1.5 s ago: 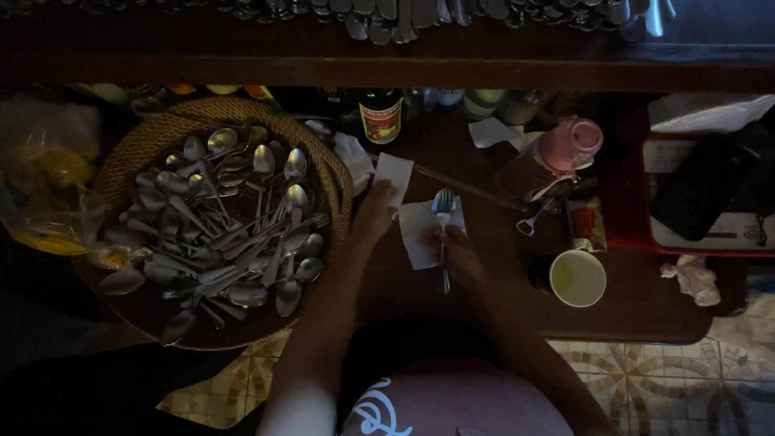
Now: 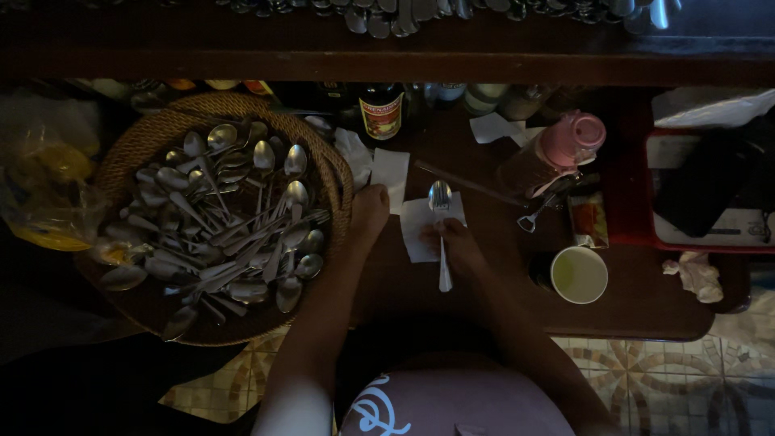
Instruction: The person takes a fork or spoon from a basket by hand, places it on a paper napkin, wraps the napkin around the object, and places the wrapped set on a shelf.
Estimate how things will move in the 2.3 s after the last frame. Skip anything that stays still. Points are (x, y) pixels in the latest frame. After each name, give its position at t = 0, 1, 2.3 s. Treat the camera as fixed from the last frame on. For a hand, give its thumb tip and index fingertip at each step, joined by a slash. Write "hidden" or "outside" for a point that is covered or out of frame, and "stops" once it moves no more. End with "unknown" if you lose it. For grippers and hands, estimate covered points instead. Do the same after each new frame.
metal fork and spoon set: (442, 228) (465, 223) (464, 221)
white paper napkin: (390, 178) (425, 226) (439, 245)
left hand: (384, 192)/(385, 196) (400, 237)/(410, 226) (408, 263)/(413, 245)
right hand: (440, 224)/(433, 225) (453, 224)/(450, 219) (460, 231)/(464, 228)

